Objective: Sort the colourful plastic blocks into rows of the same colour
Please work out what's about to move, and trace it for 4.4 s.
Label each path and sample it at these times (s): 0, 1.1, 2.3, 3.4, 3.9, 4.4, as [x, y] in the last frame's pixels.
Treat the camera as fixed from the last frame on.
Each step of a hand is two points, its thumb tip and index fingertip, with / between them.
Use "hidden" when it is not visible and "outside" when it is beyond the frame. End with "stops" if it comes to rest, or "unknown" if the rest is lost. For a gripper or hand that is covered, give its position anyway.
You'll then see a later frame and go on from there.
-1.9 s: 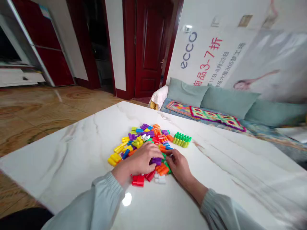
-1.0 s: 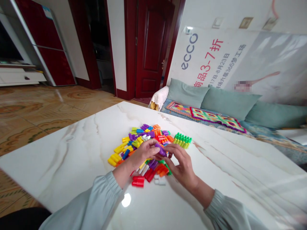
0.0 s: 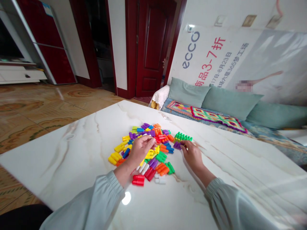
purple three-peg block: hidden hidden hidden [167, 162] [188, 150] [185, 149]
left hand: [156, 140]/[155, 143] [160, 147]/[162, 142] [146, 138]/[150, 138] [168, 167]/[175, 158] [164, 156]/[166, 156] [164, 157]/[166, 158]
right hand: [183, 145]/[180, 143] [166, 152]/[164, 149] [154, 135]/[152, 128] [168, 163]/[168, 162] [194, 152]/[192, 150] [190, 150]/[189, 149]

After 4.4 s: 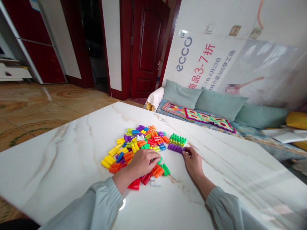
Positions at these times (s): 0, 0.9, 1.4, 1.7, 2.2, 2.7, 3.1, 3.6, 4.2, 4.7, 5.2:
purple three-peg block: [141, 128] [141, 128] [141, 128] [141, 126] [141, 123] [141, 120] [134, 153] [132, 152] [130, 151] [135, 154] [136, 154]
left hand: [159, 159]/[161, 160] [159, 159]/[161, 161] [156, 151]/[160, 151] [140, 129]/[144, 125] [143, 134]/[147, 128] [143, 124]/[146, 119] [141, 151]/[137, 154] [139, 155]/[141, 154] [131, 156]/[135, 146] [127, 161]/[132, 156] [133, 173]/[139, 162]
right hand: [184, 151]/[183, 150] [160, 167]/[159, 167] [158, 169]/[158, 168] [157, 168]/[159, 167] [158, 169]/[158, 169] [158, 168]/[158, 170] [159, 167]/[159, 169] [158, 164]/[160, 167] [169, 154]/[164, 159] [165, 154]/[163, 162] [163, 155]/[163, 158]

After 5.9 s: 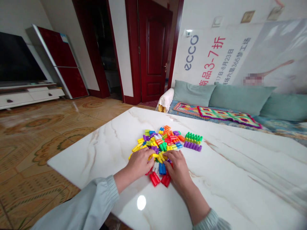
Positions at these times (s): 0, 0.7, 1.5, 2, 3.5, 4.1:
yellow three-peg block: [156, 157] [156, 156] [192, 152] [188, 149] stops
yellow three-peg block: hidden [152, 149] [153, 150] [154, 151] [164, 152] [164, 152]
left hand: [152, 157]/[155, 155] [154, 154]/[155, 151] [157, 156]/[156, 148] [158, 158]/[157, 150] [161, 153]/[162, 165] [162, 154]/[163, 165]
right hand: [166, 160]/[162, 156] [164, 160]/[160, 155] [196, 153]/[194, 150] [193, 151]/[192, 147] [161, 158]/[163, 149] [161, 158]/[164, 149]

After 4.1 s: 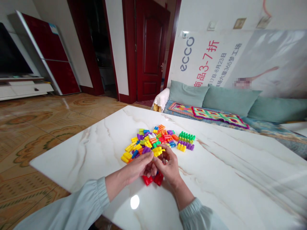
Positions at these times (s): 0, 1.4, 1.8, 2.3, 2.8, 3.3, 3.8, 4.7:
purple three-peg block: [146, 151] [146, 151] [146, 151] [146, 151] [146, 151] [146, 150] [146, 150] [138, 150]
yellow three-peg block: [157, 151] [190, 151] stops
left hand: [155, 153]/[156, 164] [139, 140]/[140, 139] [138, 139]/[139, 139] [137, 138]/[137, 137] [140, 146]/[140, 143] [150, 159]/[155, 158] [144, 150]/[151, 149] [139, 144]/[141, 145]
right hand: [154, 157]/[158, 148] [190, 151]/[194, 150] [189, 151]/[193, 149] [171, 152]/[170, 155] [169, 156]/[168, 156] stops

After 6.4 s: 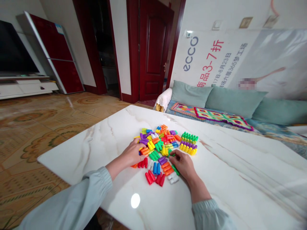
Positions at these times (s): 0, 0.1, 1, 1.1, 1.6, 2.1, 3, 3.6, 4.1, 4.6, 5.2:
orange three-peg block: [145, 151] [145, 152] [152, 148] [153, 149] [155, 151] [159, 151] [167, 146] [183, 151] stops
orange three-peg block: [167, 169] [167, 169] [167, 169] [167, 169] [167, 169] [167, 169] [167, 169] [167, 169] [167, 169] [166, 168] [167, 157]
left hand: [143, 156]/[146, 149] [143, 157]/[146, 150] [156, 152]/[153, 144] [157, 156]/[153, 146] [160, 154]/[155, 147] [160, 152]/[161, 149] [159, 153]/[159, 148] [155, 151]/[155, 149] [151, 162]/[154, 154] [156, 179]/[156, 175] [159, 169]/[157, 164]
right hand: [171, 158]/[170, 156] [171, 157]/[170, 156] [167, 153]/[166, 153] [161, 156]/[161, 154] [159, 157]/[161, 153] [163, 153]/[163, 148] [170, 150]/[172, 147] [187, 154]/[186, 151] [181, 150]/[180, 150] [168, 174]/[168, 164] [164, 161]/[167, 161]

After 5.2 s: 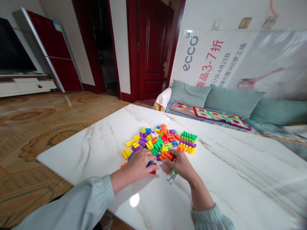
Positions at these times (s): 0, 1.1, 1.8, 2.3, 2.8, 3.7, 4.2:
orange three-peg block: [166, 156] [190, 154] stops
left hand: [159, 167]/[157, 162] [154, 158]/[154, 161] [139, 142]/[144, 139] [137, 141]/[142, 136] [142, 149]/[148, 144] [146, 151]/[150, 152] [145, 146]/[149, 143]
right hand: [163, 160]/[166, 160] [194, 155]/[193, 152] [196, 147]/[195, 146] [182, 148]/[181, 148] [169, 157]/[170, 146] [164, 156]/[165, 148] [168, 153]/[167, 153]

